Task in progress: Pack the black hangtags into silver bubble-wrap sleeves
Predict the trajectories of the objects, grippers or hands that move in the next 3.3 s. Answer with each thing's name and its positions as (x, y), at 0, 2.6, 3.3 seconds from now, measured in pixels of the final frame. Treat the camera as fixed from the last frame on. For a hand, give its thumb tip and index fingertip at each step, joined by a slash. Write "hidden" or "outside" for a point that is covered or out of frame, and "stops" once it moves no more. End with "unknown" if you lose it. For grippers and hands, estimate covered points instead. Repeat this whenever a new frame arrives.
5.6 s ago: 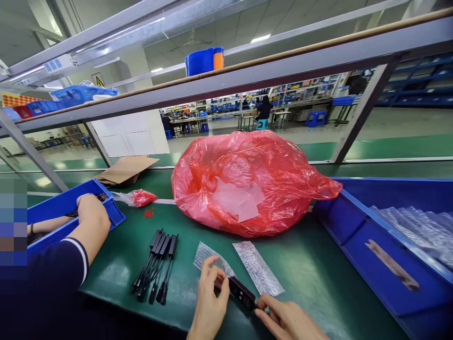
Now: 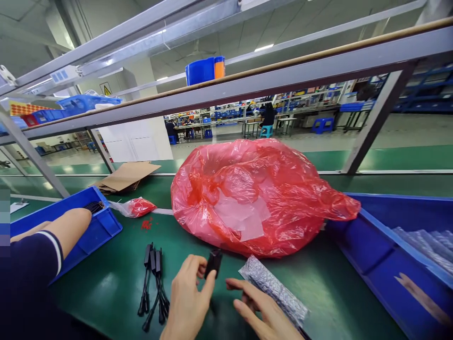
black hangtag with cord: (159, 262) (184, 272) (226, 269)
black hangtag with cord: (153, 260) (154, 268) (203, 290)
left hand: (211, 271)/(209, 273) (180, 274)/(179, 277) (206, 285)/(197, 274)

